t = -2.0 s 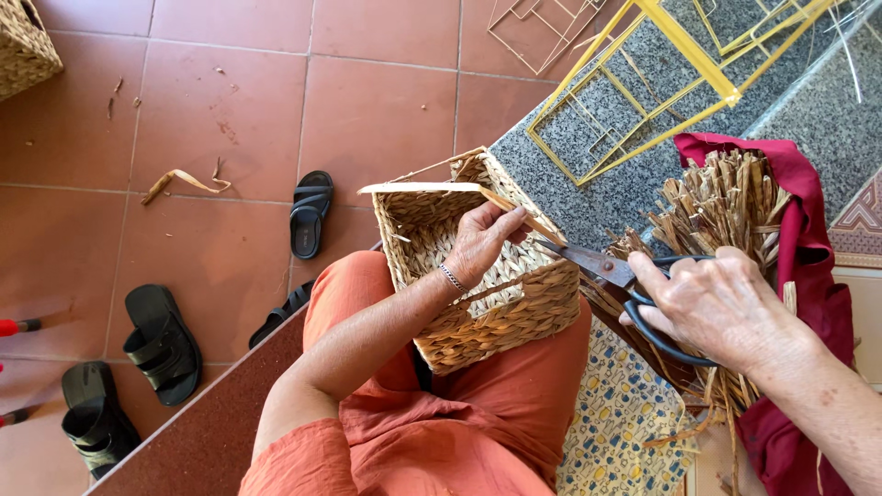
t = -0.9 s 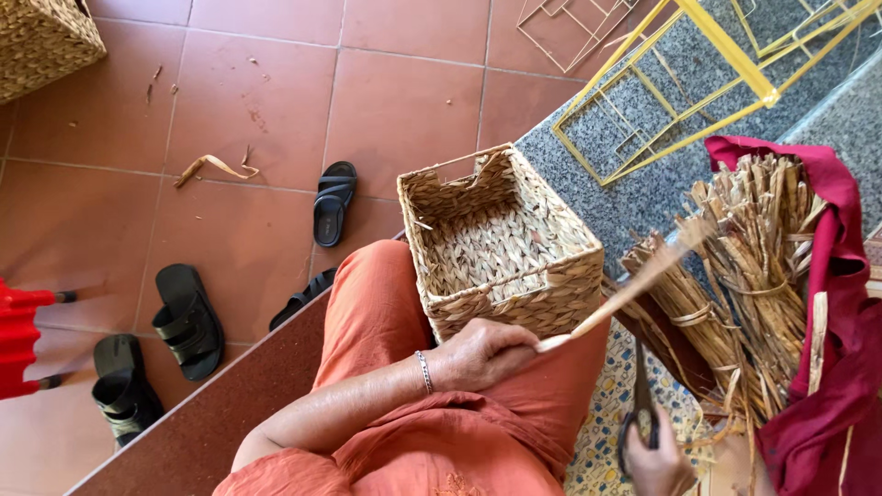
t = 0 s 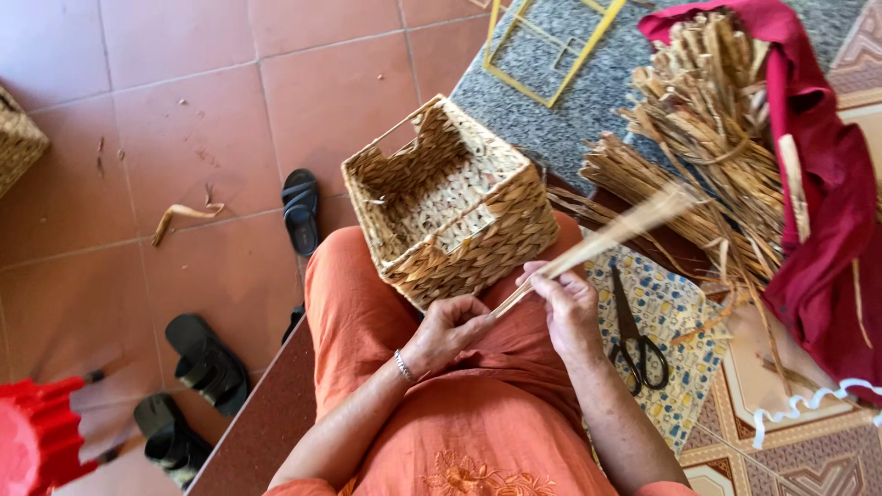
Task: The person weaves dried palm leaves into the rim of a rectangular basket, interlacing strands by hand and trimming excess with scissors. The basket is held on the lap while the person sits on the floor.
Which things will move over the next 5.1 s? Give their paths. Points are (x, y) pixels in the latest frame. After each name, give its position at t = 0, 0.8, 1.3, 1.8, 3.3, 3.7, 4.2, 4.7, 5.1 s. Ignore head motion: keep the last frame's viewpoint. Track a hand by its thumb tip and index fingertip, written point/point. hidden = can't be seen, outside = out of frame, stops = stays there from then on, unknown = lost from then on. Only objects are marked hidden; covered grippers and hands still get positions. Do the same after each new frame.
rectangular woven basket: (448, 204) (448, 204) (448, 204) (448, 218) (451, 239) (448, 242) (453, 238) (450, 238) (445, 236)
dried palm leaf strand: (590, 248) (536, 280) (479, 287) (545, 226) (569, 307) hidden hidden hidden (548, 263)
left hand: (489, 319)/(489, 324) (425, 306)/(426, 304) (462, 288)/(459, 279) (418, 241)/(413, 242) (493, 242)/(499, 232) (505, 247)/(500, 230) (505, 238)/(509, 229) (501, 237)/(506, 233) (487, 221)/(507, 218)
right hand: (537, 278)/(530, 268) (649, 249)/(665, 241) (501, 296)/(501, 288) (550, 248)/(547, 247) (512, 256)/(508, 237) (523, 258)/(523, 243) (521, 255)/(518, 238) (515, 254)/(515, 230) (525, 244)/(527, 241)

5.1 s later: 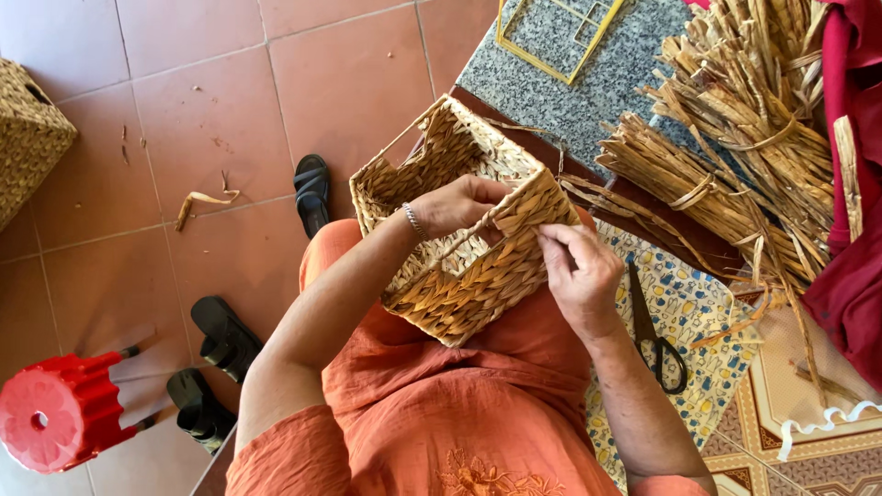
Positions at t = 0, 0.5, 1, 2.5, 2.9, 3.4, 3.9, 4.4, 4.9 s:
rectangular woven basket: (460, 223) (460, 223) (459, 223) (444, 214) (454, 212) (443, 208) (443, 203) stops
dried palm leaf strand: (568, 256) (598, 269) (591, 278) (524, 245) (531, 251) (525, 248) (526, 254) stops
left hand: (505, 208)/(527, 206) (493, 215)/(497, 219) (485, 238)/(486, 243) (494, 240)/(496, 219) (495, 215)/(504, 213) (484, 225)/(497, 221) (496, 237)/(501, 235) (499, 236)/(507, 234) (508, 235)/(513, 235)
right hand: (544, 235)/(546, 232) (553, 247)/(557, 238) (633, 305)/(627, 288) (511, 213)/(528, 240) (504, 309)/(500, 301) (528, 259)/(507, 239) (531, 260)/(511, 239) (530, 269)/(501, 241) (529, 270)/(508, 245)

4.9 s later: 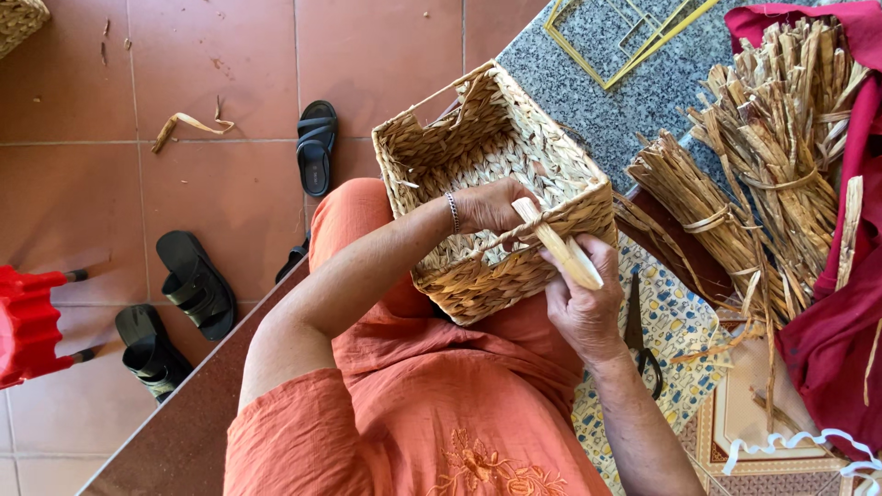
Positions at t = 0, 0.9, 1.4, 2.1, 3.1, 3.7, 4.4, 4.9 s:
dried palm leaf strand: (562, 256) (565, 293) (561, 318) (534, 313) (468, 196) (511, 231) (483, 183) (490, 176)
left hand: (537, 234)/(540, 234) (516, 227)/(537, 217) (535, 266)/(541, 242) (528, 262)/(528, 245) (517, 226)/(509, 215) (525, 241)/(534, 224) (467, 157)/(450, 102) (486, 166)/(487, 184)
right hand: (560, 276)/(546, 249) (598, 334)/(598, 341) (585, 367)/(592, 353) (538, 300)/(543, 303) (538, 267)/(544, 240) (514, 264)/(538, 224) (525, 270)/(539, 243) (526, 268)/(534, 249)

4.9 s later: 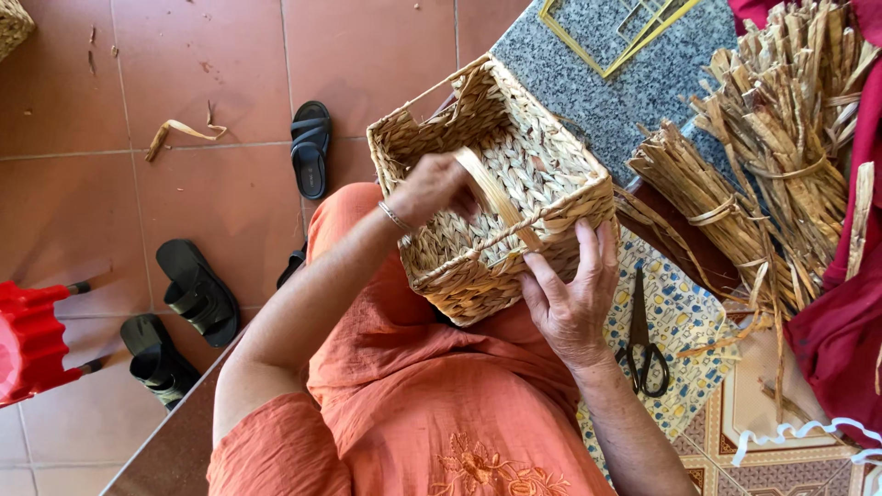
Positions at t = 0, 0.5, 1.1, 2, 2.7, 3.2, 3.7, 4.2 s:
dried palm leaf strand: (482, 176) (505, 196) (506, 195) (524, 241) (537, 322) (520, 289) (501, 243) (477, 192)
left hand: (477, 166)/(479, 184) (514, 238)/(516, 228) (515, 238)/(520, 234) (515, 220)/(521, 216) (490, 260)/(483, 243) (494, 256)/(489, 232) (484, 253)/(482, 242) (474, 224)/(499, 177)
right hand: (521, 273)/(527, 254) (522, 274)/(527, 258) (516, 270)/(541, 260) (540, 291)/(549, 301) (541, 306)/(540, 305) (505, 298)/(514, 311) (536, 260)/(540, 241) (507, 268)/(523, 225)

